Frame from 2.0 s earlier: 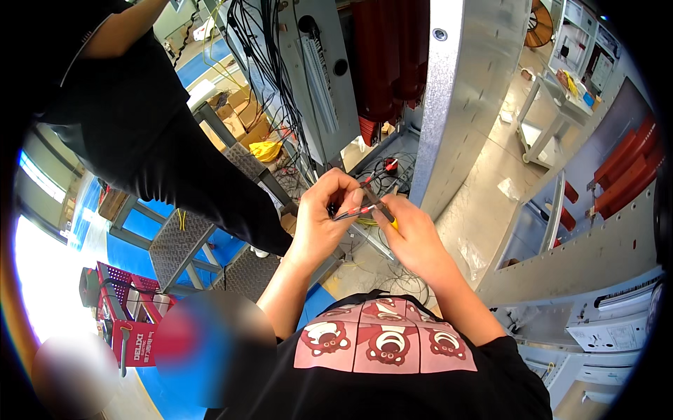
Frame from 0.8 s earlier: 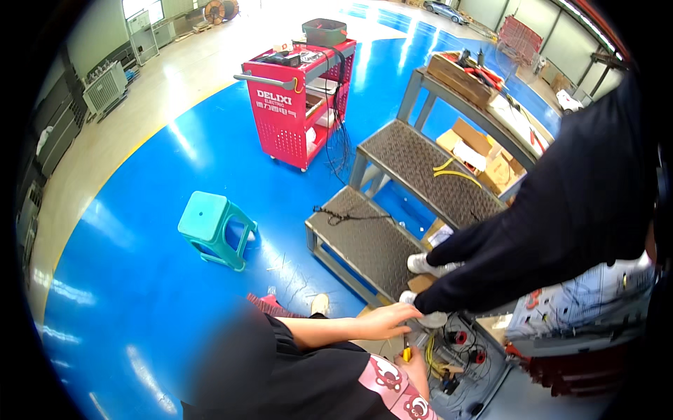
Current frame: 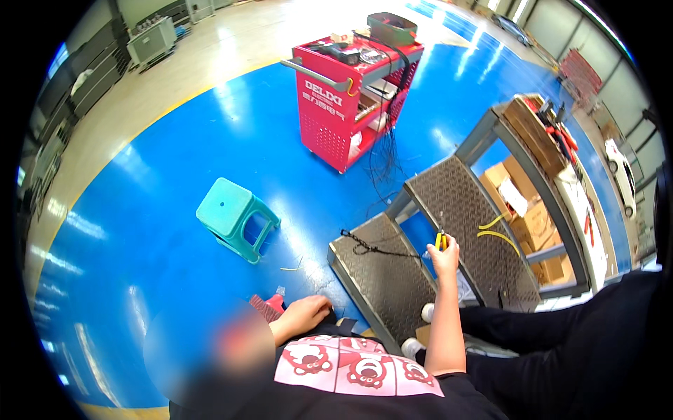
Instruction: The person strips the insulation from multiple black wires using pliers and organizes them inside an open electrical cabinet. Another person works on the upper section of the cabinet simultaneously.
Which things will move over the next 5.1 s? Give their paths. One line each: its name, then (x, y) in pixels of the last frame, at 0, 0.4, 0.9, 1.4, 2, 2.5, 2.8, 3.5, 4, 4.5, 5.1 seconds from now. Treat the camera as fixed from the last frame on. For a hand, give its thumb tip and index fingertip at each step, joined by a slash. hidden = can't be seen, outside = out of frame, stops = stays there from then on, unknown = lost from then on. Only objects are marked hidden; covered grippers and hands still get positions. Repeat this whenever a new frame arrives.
yellow utility knife: (442, 241) (454, 213) (451, 221) (453, 230) (453, 240) (415, 125) (387, 84) hidden hidden hidden hidden
orange-handled wire stripper pliers: hidden hidden hidden hidden hidden hidden hidden (395, 15) (407, 7) (359, 128) (254, 228)
left hand: (327, 310)/(327, 306) (303, 270)/(303, 266) (246, 177)/(247, 174) (293, 129)/(295, 129) (346, 50)/(348, 50) (388, 33)/(393, 25) (396, 28)/(395, 30) (382, 9)/(383, 11) (388, 1)/(393, 5) (342, 102)/(360, 109) (267, 191)/(276, 219)
right hand: (429, 245)/(446, 235) (444, 218)/(461, 212) (446, 227)/(457, 225) (446, 232)/(459, 232) (447, 239)/(457, 245) (410, 123)/(419, 128) (381, 83)/(392, 85) (389, 27)/(392, 27) (393, 12)/(415, 20) (361, 120)/(376, 143) (271, 213)/(273, 239)

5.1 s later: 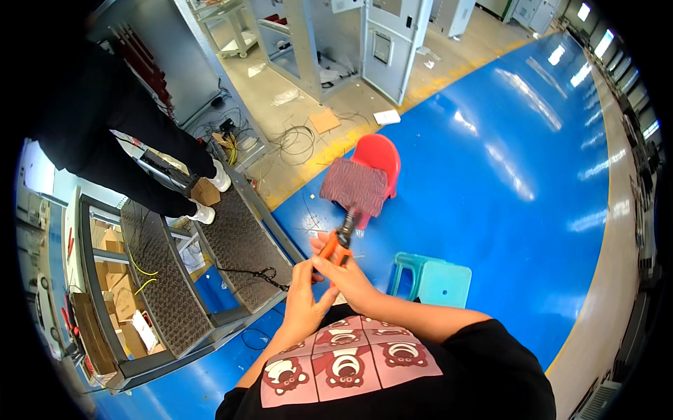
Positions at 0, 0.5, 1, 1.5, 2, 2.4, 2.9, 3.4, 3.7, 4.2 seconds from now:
orange-handled wire stripper pliers: (340, 241) (344, 189) (339, 121) (268, 90) (223, 78) (210, 64) (170, 46) (147, 62) (150, 55) (154, 62)
bundle of black wires with red terminals: hidden hidden hidden (111, 79) (111, 79) (100, 84) (114, 80) (129, 70) (136, 67) (140, 68)
left hand: (338, 290)/(318, 258) (339, 231)/(320, 197) (295, 143)/(284, 134) (182, 85)/(171, 84) (127, 74)/(111, 91) (108, 78)/(106, 83) (122, 75)/(118, 79) (133, 64)/(131, 67) (142, 61)/(141, 65) (150, 66)/(142, 68)
right hand: (318, 258)/(318, 237) (322, 204)/(320, 195) (328, 133)/(324, 134) (260, 98)/(260, 99) (218, 87)/(216, 87) (209, 72)/(205, 73) (169, 52)/(165, 54) (146, 69)/(145, 70) (150, 63)/(148, 63) (154, 66)/(152, 65)

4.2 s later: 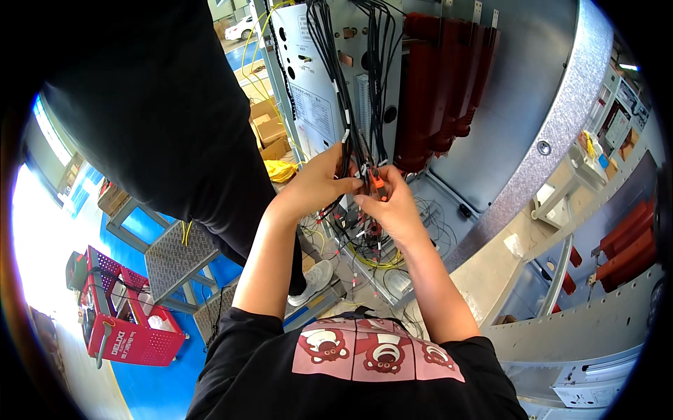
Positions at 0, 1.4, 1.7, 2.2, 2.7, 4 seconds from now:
orange-handled wire stripper pliers: (376, 183) (395, 119) (414, 114) (446, 135) (483, 63) (466, 66)
bundle of black wires with red terminals: (354, 155) (361, 116) (364, 84) (393, 47) (407, 48) (410, 61)
left hand: (356, 183)/(359, 158) (320, 166)/(333, 146) (386, 146)/(397, 124) (413, 58)/(408, 70) (409, 65)/(395, 73) (418, 72)/(421, 87)
right hand: (361, 194)/(372, 180) (363, 134)/(369, 124) (383, 126)/(372, 114) (426, 146)/(432, 121) (443, 53)/(436, 62) (429, 60)/(447, 18)

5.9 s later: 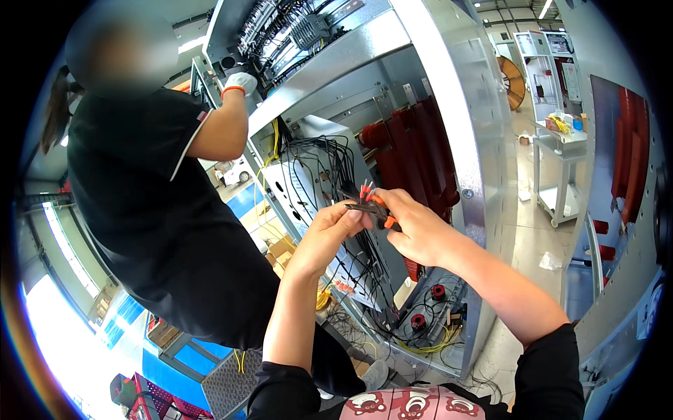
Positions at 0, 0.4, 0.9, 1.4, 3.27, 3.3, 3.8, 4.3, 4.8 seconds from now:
orange-handled wire stripper pliers: (383, 215) (384, 210) (383, 216) (383, 225) (384, 226) (385, 227) (385, 235) (426, 251) (398, 277)
bundle of black wires with red terminals: (352, 207) (354, 201) (352, 207) (352, 214) (353, 220) (353, 220) (353, 224) (357, 235) (353, 246)
left hand: (359, 207)/(371, 218) (360, 205)/(367, 211) (359, 210)/(365, 224) (359, 216)/(366, 230) (355, 232)/(360, 245) (355, 232)/(359, 246) (360, 233)/(365, 247) (368, 258)/(370, 256) (358, 278)/(361, 269)
right hand: (392, 231)/(382, 192) (394, 226)/(385, 183) (394, 230)/(395, 212) (386, 239)/(388, 225) (390, 238)/(383, 206) (390, 240)/(382, 208) (387, 247)/(387, 225) (409, 263)/(408, 256) (388, 284)/(383, 278)

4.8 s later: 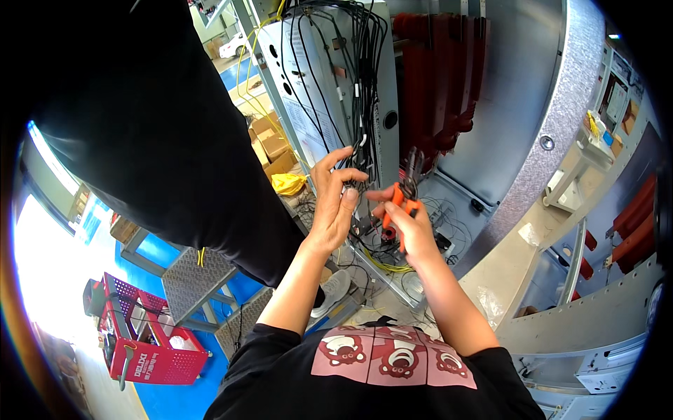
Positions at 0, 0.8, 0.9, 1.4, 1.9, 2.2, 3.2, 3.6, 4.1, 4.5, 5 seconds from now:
orange-handled wire stripper pliers: (403, 197) (405, 218) (407, 223) (405, 196) (403, 206) (396, 193) (410, 193) (412, 200) (414, 200) (423, 205) (440, 211)
bundle of black wires with red terminals: (357, 142) (337, 151) (336, 157) (369, 192) (376, 210) (370, 212) (383, 174) (390, 196) (392, 210) (396, 216) (376, 192)
left hand: (356, 188)/(361, 175) (329, 190)/(323, 177) (333, 176)/(333, 170) (368, 194)/(377, 198) (372, 216)/(382, 221) (368, 225)/(383, 235) (360, 179)/(352, 168) (388, 212)/(387, 221) (389, 239)/(384, 251) (381, 256)/(378, 227) (389, 205)/(388, 204)
right hand: (388, 203)/(383, 193) (397, 220)/(393, 215) (398, 224)/(395, 220) (390, 201)/(391, 196) (386, 211)/(390, 206) (379, 196)/(379, 191) (395, 199)/(397, 195) (393, 205)/(398, 200) (389, 216)/(396, 199) (397, 207)/(404, 199) (407, 214)/(419, 200)

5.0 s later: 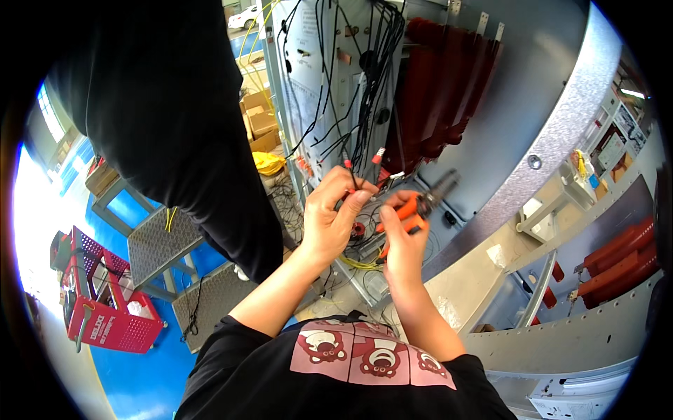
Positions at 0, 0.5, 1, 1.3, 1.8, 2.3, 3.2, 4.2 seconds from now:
orange-handled wire stripper pliers: (416, 210) (480, 199) (467, 204) (463, 191) (447, 180) (447, 179) (398, 204) (375, 210)
bundle of black wires with red terminals: (356, 178) (419, 204) (415, 199) (409, 196) (408, 184) (390, 171) (375, 181) (352, 184)
left hand: (367, 195)/(366, 193) (412, 219)/(401, 213) (419, 207)/(408, 209) (416, 204)/(408, 208) (408, 195)/(401, 194) (390, 177)/(389, 183) (384, 191)/(376, 198) (349, 198)/(344, 204)
right hand: (383, 206)/(397, 195) (437, 194)/(445, 179) (432, 198)/(437, 189) (429, 192)/(432, 186) (417, 181)/(422, 186) (416, 176)/(419, 162) (382, 204)/(393, 195) (363, 217)/(375, 201)

